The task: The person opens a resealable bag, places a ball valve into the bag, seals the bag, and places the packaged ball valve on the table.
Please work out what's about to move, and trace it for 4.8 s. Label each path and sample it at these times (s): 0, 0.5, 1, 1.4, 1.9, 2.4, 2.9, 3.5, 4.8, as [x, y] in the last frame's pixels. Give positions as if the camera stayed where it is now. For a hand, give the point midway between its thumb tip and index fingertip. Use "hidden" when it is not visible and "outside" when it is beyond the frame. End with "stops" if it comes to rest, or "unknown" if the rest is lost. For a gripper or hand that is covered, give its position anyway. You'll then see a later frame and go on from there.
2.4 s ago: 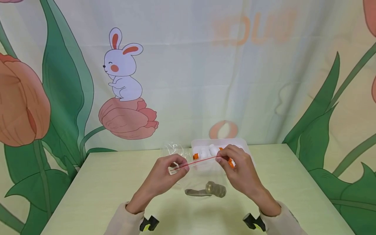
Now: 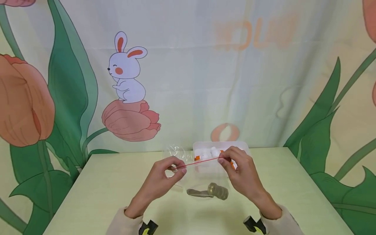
clear zip bag containing a metal ball valve: [203, 182] [203, 184] [202, 183] [195, 184] [186, 184] [179, 191] [168, 204] [163, 214] [165, 204]
left hand: [182, 165] [184, 165] [177, 165] [174, 162] [167, 162] [160, 169] [152, 182] [147, 189] [152, 173]
right hand: [211, 156] [210, 157] [210, 157] [208, 158] [203, 161] [196, 168] [188, 182] [184, 189] [201, 172]

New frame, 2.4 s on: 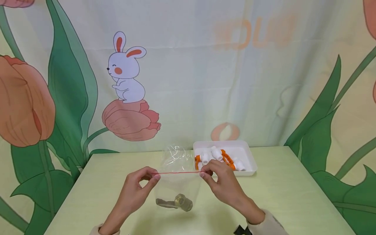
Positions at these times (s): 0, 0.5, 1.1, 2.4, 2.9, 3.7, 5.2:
clear zip bag containing a metal ball valve: [177, 193] [166, 205] [161, 215] [165, 204] [164, 202] [166, 205] [166, 205]
left hand: [160, 169] [152, 182] [147, 189] [152, 173] [153, 178] [149, 166] [173, 149]
right hand: [195, 169] [188, 182] [183, 189] [201, 173] [205, 172] [207, 171] [208, 169]

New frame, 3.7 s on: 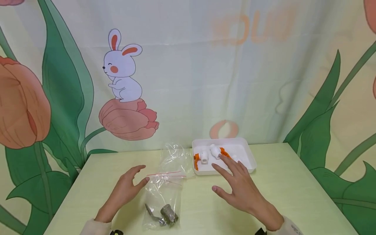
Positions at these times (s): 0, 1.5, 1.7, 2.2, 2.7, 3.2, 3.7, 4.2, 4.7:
clear zip bag with red seal: [174, 160] [174, 160] [174, 160] [174, 160] [174, 160] [180, 162] [179, 164] stops
left hand: [148, 165] [172, 148] [174, 147] [176, 151] [176, 157] [172, 157] [171, 156] [171, 160] [171, 160]

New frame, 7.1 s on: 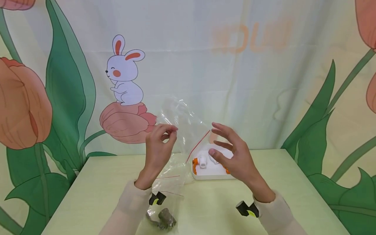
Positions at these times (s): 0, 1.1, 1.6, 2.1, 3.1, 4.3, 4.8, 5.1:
clear zip bag with red seal: [184, 129] [189, 141] [191, 140] [195, 145] [196, 151] [194, 158] [188, 159] [185, 161]
left hand: [173, 130] [181, 142] [192, 147] [194, 150] [181, 151] [178, 152] [175, 154] [173, 155]
right hand: [205, 136] [201, 149] [201, 147] [198, 150] [205, 150] [205, 147] [211, 142] [208, 145]

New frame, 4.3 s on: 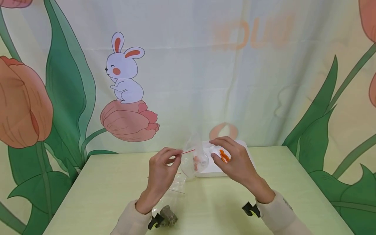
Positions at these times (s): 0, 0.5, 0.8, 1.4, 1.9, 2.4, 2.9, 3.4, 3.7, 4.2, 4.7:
clear zip bag with red seal: [195, 156] [189, 157] [186, 159] [183, 162] [183, 163] [184, 164] [184, 164] [183, 165] stops
white ball valve with orange handle: [237, 166] [237, 166] [237, 166] [237, 166] [237, 166] hidden hidden hidden hidden [229, 165] [233, 160]
left hand: [178, 150] [175, 152] [174, 153] [172, 155] [172, 157] unknown
right hand: [205, 145] [212, 140] [209, 143] [208, 145] [208, 150] [210, 155] [211, 156] [215, 158] [216, 156] [217, 155] [219, 150]

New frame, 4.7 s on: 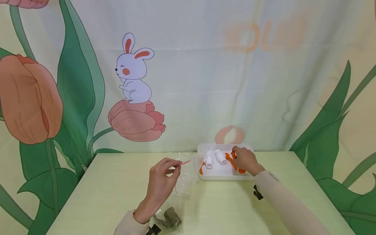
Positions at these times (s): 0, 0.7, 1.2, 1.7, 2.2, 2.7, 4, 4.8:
clear zip bag with red seal: [188, 170] [189, 169] [189, 168] [189, 168] [189, 168] [188, 167] [192, 166] [197, 166]
white ball valve with orange handle: [240, 164] [244, 161] [243, 153] [243, 145] [236, 141] [230, 143] [205, 155] [211, 152]
left hand: [178, 160] [178, 159] [177, 157] [178, 157] [179, 155] [181, 151] [190, 145] [195, 148]
right hand: [224, 152] [231, 153] [231, 148] [233, 142] [229, 147] [227, 155] [205, 169] [209, 160]

